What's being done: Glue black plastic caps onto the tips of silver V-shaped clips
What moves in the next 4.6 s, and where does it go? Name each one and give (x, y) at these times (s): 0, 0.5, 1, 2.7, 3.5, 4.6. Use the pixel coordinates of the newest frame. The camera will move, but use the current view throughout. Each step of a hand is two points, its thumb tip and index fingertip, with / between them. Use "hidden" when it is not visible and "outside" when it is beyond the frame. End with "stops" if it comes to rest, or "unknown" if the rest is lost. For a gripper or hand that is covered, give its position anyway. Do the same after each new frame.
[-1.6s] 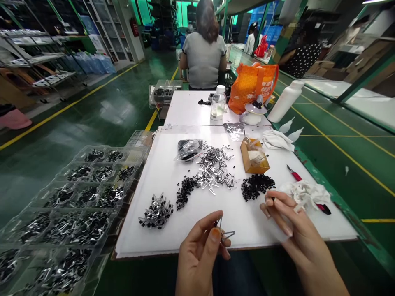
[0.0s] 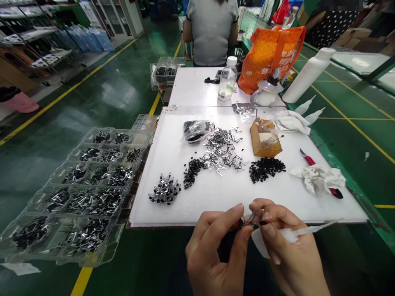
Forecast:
silver V-shaped clip: (248, 220) (254, 222) (260, 219) (240, 210) (257, 222) (259, 216)
small glue bottle with long nozzle: (275, 239) (277, 240) (279, 239) (368, 174) (317, 238) (305, 228)
crumpled white cloth: (319, 178) (319, 178) (319, 178) (319, 178) (278, 227) (275, 223)
black plastic cap: (264, 223) (260, 224) (262, 220) (248, 212) (262, 223) hidden
left hand: (244, 225)/(244, 209) (244, 228)/(251, 213) (248, 229)/(256, 217) (240, 211)/(226, 198) (247, 228)/(255, 211) (248, 221)/(259, 206)
right hand: (259, 222)/(261, 222) (256, 227)/(262, 226) (257, 223)/(267, 222) (328, 166)/(338, 168) (275, 224)/(271, 227) (265, 217)/(260, 222)

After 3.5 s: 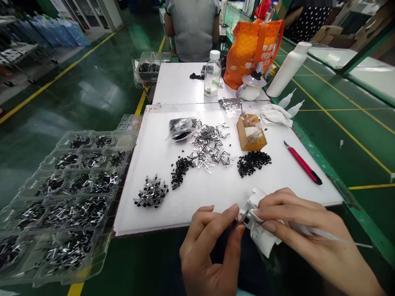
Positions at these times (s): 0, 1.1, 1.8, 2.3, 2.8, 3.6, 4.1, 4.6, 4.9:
silver V-shaped clip: (241, 219) (244, 211) (238, 208) (246, 214) (252, 218) (253, 216) (236, 214) (225, 208) (219, 211)
small glue bottle with long nozzle: (296, 229) (287, 218) (306, 214) (289, 225) (286, 223) (286, 225) (310, 218) (320, 147) (284, 128)
crumpled white cloth: (260, 222) (259, 217) (270, 216) (258, 227) (257, 220) (254, 215) (266, 208) (297, 170) (297, 170)
left hand: (232, 225)/(237, 208) (234, 218)/(243, 202) (234, 210)/(231, 196) (239, 222)/(244, 204) (247, 227)/(254, 210) (242, 223)/(255, 210) (235, 215)/(234, 203) (235, 208)/(221, 194) (230, 213)/(213, 196)
right hand: (258, 219)/(254, 223) (251, 212)/(247, 217) (273, 207)/(274, 207) (263, 218)/(264, 222) (255, 217)/(258, 224) (255, 218)/(258, 222) (278, 196)/(284, 197) (279, 133)/(285, 121) (255, 126)/(257, 129)

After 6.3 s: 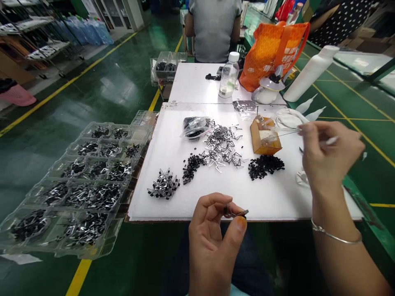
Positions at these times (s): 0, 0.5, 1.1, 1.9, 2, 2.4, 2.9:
silver V-shaped clip: (236, 213) (254, 214) hidden hidden hidden hidden (257, 212)
small glue bottle with long nozzle: (330, 142) (284, 224) (292, 226) (294, 227) (294, 227) (295, 228) (291, 227)
thin metal needle: (285, 133) (270, 166) (247, 216) (249, 215) (249, 214) hidden hidden
left hand: (244, 211)/(229, 203) (253, 217)/(252, 208) (260, 224)/(278, 208) (258, 221)/(269, 211) (259, 221)/(271, 211) (256, 220)/(266, 209) (266, 213)/(254, 197)
right hand: (300, 127)/(297, 129) (268, 215)/(252, 196) (266, 215)/(262, 207) (264, 213)/(260, 207) (264, 213)/(260, 207) (265, 215)/(261, 205) (270, 216)/(263, 207)

